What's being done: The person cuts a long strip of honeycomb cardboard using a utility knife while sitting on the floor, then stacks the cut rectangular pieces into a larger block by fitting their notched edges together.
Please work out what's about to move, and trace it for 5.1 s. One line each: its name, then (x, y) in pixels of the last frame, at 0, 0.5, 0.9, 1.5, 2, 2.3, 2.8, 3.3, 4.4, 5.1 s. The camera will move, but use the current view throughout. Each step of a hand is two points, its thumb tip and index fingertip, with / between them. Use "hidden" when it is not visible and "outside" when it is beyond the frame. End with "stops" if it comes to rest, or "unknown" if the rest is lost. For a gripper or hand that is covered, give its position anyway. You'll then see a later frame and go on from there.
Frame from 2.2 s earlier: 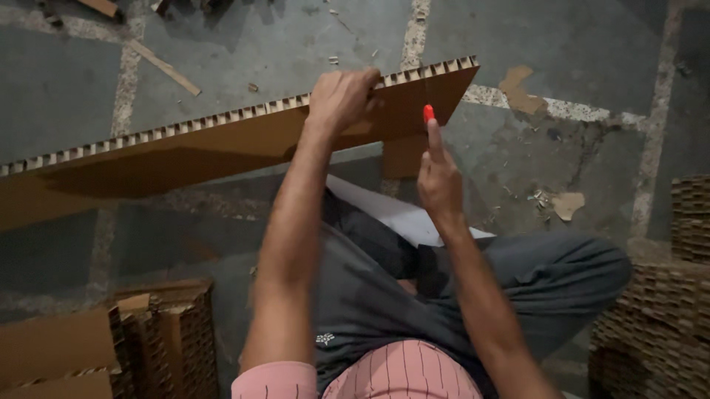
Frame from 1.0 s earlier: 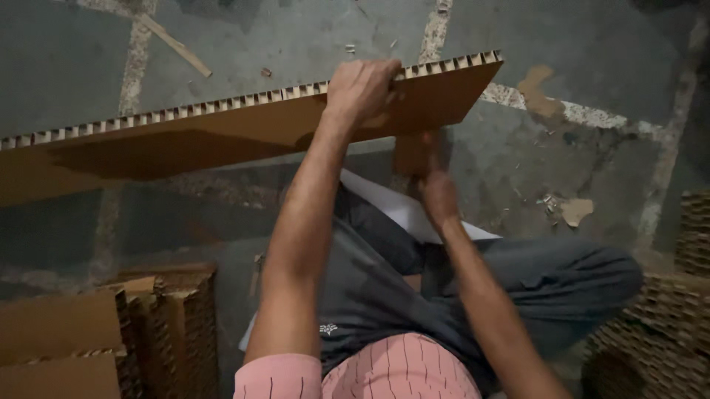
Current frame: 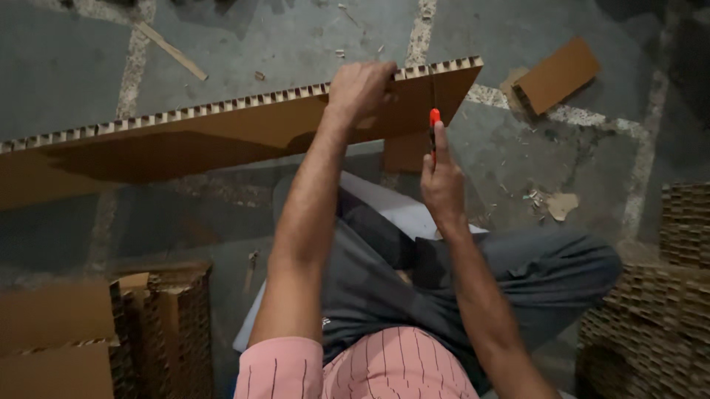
orange utility knife: (435, 122) (434, 115) (434, 103) (411, 154) (486, 146) (443, 121) (435, 112) (416, 158) (431, 119) (414, 148)
honeycomb cardboard strip: (242, 133) (253, 129) (255, 126) (237, 124) (207, 139) (234, 128) (245, 130) (248, 127) (241, 128) (249, 121)
left hand: (394, 96)/(388, 76) (399, 97)/(395, 74) (399, 94)/(395, 74) (393, 93)/(388, 76) (344, 93)/(335, 87) (394, 92)/(386, 77) (394, 96)/(384, 80) (390, 90)/(385, 74) (394, 96)/(388, 75) (388, 90)/(385, 71)
right hand: (427, 158)/(443, 122) (426, 149)/(440, 113) (426, 139)/(440, 102) (412, 184)/(415, 148) (471, 160)/(503, 126) (433, 155)/(454, 117) (427, 148)/(442, 110) (413, 182)/(419, 150) (424, 154)/(439, 116) (412, 185)/(415, 146)

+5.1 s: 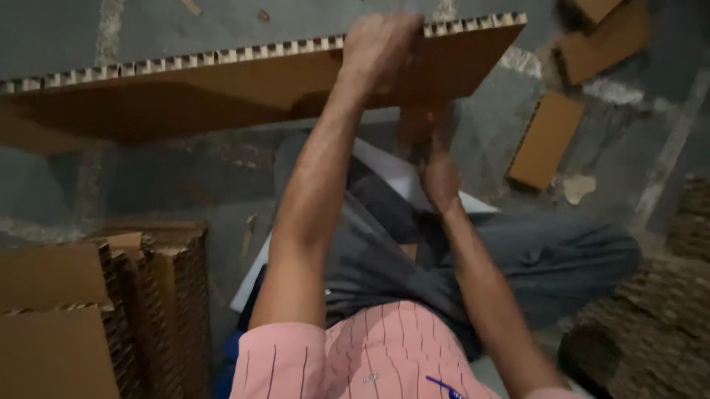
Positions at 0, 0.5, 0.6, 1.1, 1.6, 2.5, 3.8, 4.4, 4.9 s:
orange utility knife: (433, 122) (552, 129) (552, 122) (463, 100) (458, 91) (510, 144) (454, 93) (428, 148) (534, 122)
honeycomb cardboard strip: (257, 86) (216, 97) (224, 102) (259, 97) (259, 95) (229, 109) (289, 100) (266, 102) (266, 98)
rectangular honeycomb cardboard piece: hidden hidden hidden hidden hidden (599, 33) outside stops
rectangular honeycomb cardboard piece: hidden hidden hidden hidden hidden hidden hidden (473, 79) (505, 4)
left hand: (412, 57)/(410, 35) (375, 60)/(366, 47) (376, 61)/(372, 47) (424, 73)/(416, 51) (421, 69)/(417, 46) (369, 72)/(363, 63) (423, 77)/(417, 53) (419, 72)/(416, 51) (352, 68)/(351, 55)
right hand: (427, 162)/(434, 121) (515, 143)/(556, 119) (530, 135)/(582, 112) (451, 137)/(473, 97) (447, 130)/(467, 88) (488, 152)/(524, 117) (444, 131)/(463, 89) (424, 168)/(430, 135) (507, 140)/(554, 106)

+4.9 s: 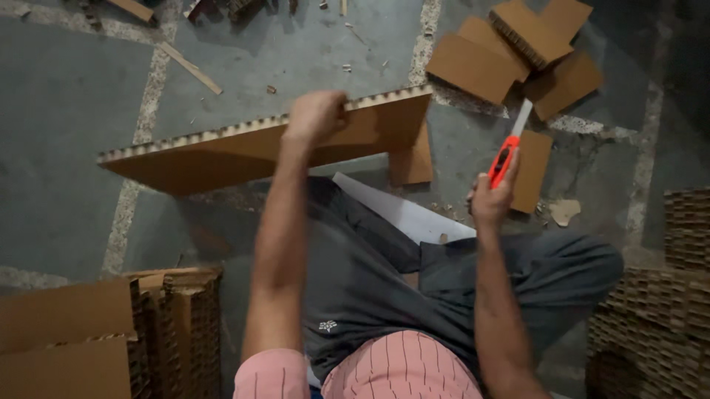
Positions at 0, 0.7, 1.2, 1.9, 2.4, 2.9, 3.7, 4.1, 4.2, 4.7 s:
orange utility knife: (504, 160) (433, 136) (422, 150) (495, 156) (436, 135) (430, 127) (430, 174) (491, 150) (467, 149) (432, 133)
honeycomb cardboard strip: (272, 146) (318, 141) (321, 133) (324, 143) (339, 127) (340, 128) (315, 133) (337, 125) (364, 120) (368, 124)
rectangular honeycomb cardboard piece: hidden hidden hidden hidden hidden hidden (469, 114) (638, 140) stops
left hand: (346, 120)/(344, 109) (397, 121)/(393, 105) (396, 107)/(397, 95) (375, 117)/(373, 108) (393, 104)/(395, 94) (396, 110)/(398, 96) (384, 106)/(391, 90) (368, 115)/(366, 101) (391, 109)/(398, 100) (403, 98)/(405, 96)
right hand: (482, 175)/(519, 146) (428, 170)/(441, 134) (418, 183)/(429, 146) (477, 174)/(511, 145) (429, 166)/(445, 131) (426, 162)/(437, 125) (436, 186)/(441, 154) (478, 164)/(515, 129) (453, 167)/(481, 133) (425, 166)/(440, 131)

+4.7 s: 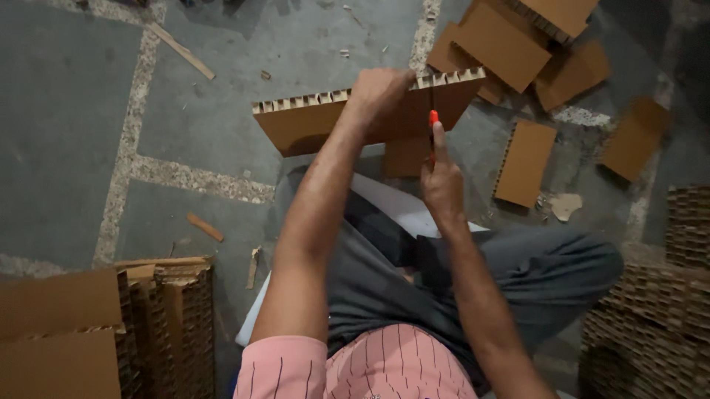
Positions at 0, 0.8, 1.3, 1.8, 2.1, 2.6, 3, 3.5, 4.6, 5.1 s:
orange utility knife: (434, 123) (417, 157) (496, 149) (433, 129) (429, 123) (418, 151) (418, 178) (510, 160) (419, 126) (416, 114)
honeycomb cardboard strip: (366, 113) (333, 113) (356, 115) (394, 108) (393, 108) (394, 111) (360, 134) (421, 115) (416, 108) (415, 96)
rectangular honeycomb cardboard piece: hidden (456, 102) (634, 109) stops
rectangular honeycomb cardboard piece: hidden hidden hidden hidden hidden hidden (448, 89) (501, 70) stops
left hand: (403, 84)/(405, 82) (393, 80)/(399, 67) (354, 106)/(352, 95) (395, 93)/(397, 84) (398, 93)/(401, 85) (401, 86)/(402, 82) (399, 97)/(402, 91) (400, 93)/(402, 85) (399, 101)/(403, 82) (401, 78)/(406, 67)
right hand: (426, 157)/(442, 121) (419, 167)/(424, 139) (473, 163)/(505, 126) (428, 161)/(442, 124) (428, 161)/(440, 122) (417, 177)/(427, 141) (422, 181)/(428, 154) (483, 165)/(525, 136) (426, 161)/(439, 120) (423, 157)/(434, 118)

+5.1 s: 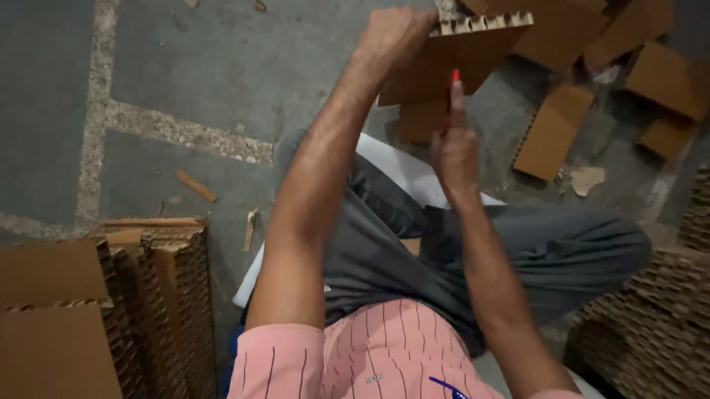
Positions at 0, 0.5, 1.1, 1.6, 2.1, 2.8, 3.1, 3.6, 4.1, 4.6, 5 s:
orange utility knife: (456, 83) (433, 141) (417, 160) (431, 180) stops
honeycomb cardboard strip: (446, 60) (408, 76) (355, 68) (325, 32) (277, 70) (299, 86) stops
rectangular honeycomb cardboard piece: (419, 122) (419, 122) (419, 122) (359, 82) (334, 49) (401, 21) outside outside outside stops
rectangular honeycomb cardboard piece: (554, 131) (554, 131) (554, 131) (554, 131) (554, 131) (554, 131) (554, 131) (546, 134) outside (481, 52) (426, 26)
rectangular honeycomb cardboard piece: outside outside outside outside outside outside outside outside outside (513, 8) (445, 30)
rectangular honeycomb cardboard piece: outside outside outside outside outside outside outside outside (502, 14) (499, 32) (433, 40)
rectangular honeycomb cardboard piece: (555, 33) (555, 33) (555, 33) (555, 33) (555, 33) (452, 43) (412, 27) (412, 23) outside stops
rectangular honeycomb cardboard piece: hidden (475, 33) (454, 31) (454, 31) (407, 17) (430, 50) (402, 13) (408, 5) outside stops
left hand: (420, 37)/(426, 24) (402, 39)/(405, 28) (320, 62)/(307, 55) (300, 33)/(295, 18) (328, 49)/(300, 33) (411, 61)/(392, 24) (413, 79)/(392, 19) (409, 66)/(397, 13) (425, 56)/(408, 10) (423, 47)/(402, 10) (444, 64)/(415, 8)
right hand: (441, 130)/(459, 87) (428, 164)/(438, 142) (420, 164)/(435, 145) (400, 122)/(401, 102) (414, 54)/(447, 21) (446, 99)/(464, 73) (462, 97)/(471, 81) (544, 135)/(575, 137) (523, 33)/(554, 2) (484, 77)/(533, 44) (458, 77)/(457, 67)

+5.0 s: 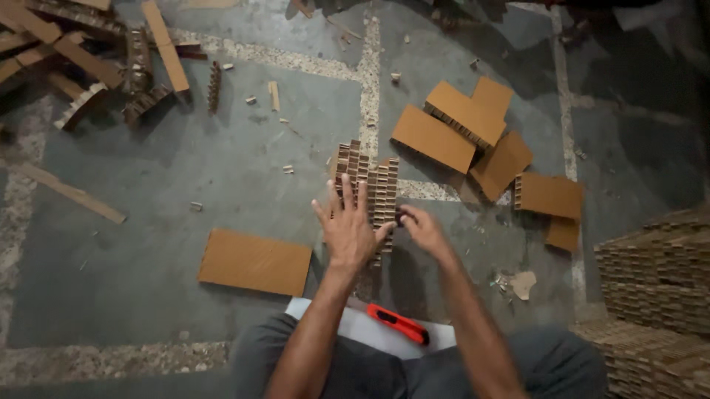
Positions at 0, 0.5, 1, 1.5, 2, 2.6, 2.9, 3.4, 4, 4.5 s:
rectangular honeycomb cardboard piece: (501, 165) (501, 165) (501, 165) (501, 165) (501, 165) (501, 165) (510, 153) (551, 179) (553, 209) (564, 238)
rectangular honeycomb cardboard piece: (490, 99) (490, 99) (490, 99) (497, 106) (458, 149) (428, 206) stops
rectangular honeycomb cardboard piece: (433, 140) (433, 140) (417, 149) (501, 95) (447, 156) (414, 200) stops
rectangular honeycomb cardboard piece: (465, 114) (468, 104) (424, 137) (506, 83) (435, 165) (404, 199) stops
rectangular honeycomb cardboard piece: (562, 233) (562, 233) (562, 233) (562, 233) (562, 233) (562, 233) (562, 233) (562, 233) (562, 233) (561, 256)
rectangular honeycomb cardboard piece: (549, 195) (549, 195) (549, 195) (549, 195) (549, 195) (549, 195) (549, 195) (549, 195) (546, 220) (565, 246)
left hand: (393, 222)/(360, 180) (396, 224)/(364, 179) (393, 223)/(361, 179) (397, 222)/(365, 179) (396, 220)/(364, 177) (407, 234)/(376, 182) (405, 235)/(373, 186) (400, 237)/(368, 189) (398, 236)/(364, 190) (410, 232)/(377, 185)
right hand: (403, 213)/(400, 202) (471, 118)/(502, 92) (430, 159)/(445, 128) (499, 95)/(515, 105) (435, 181)/(475, 144) (442, 202)/(441, 195) (476, 168)/(506, 177) (554, 190)/(577, 170) (553, 229)/(574, 203) (549, 245)/(583, 239)

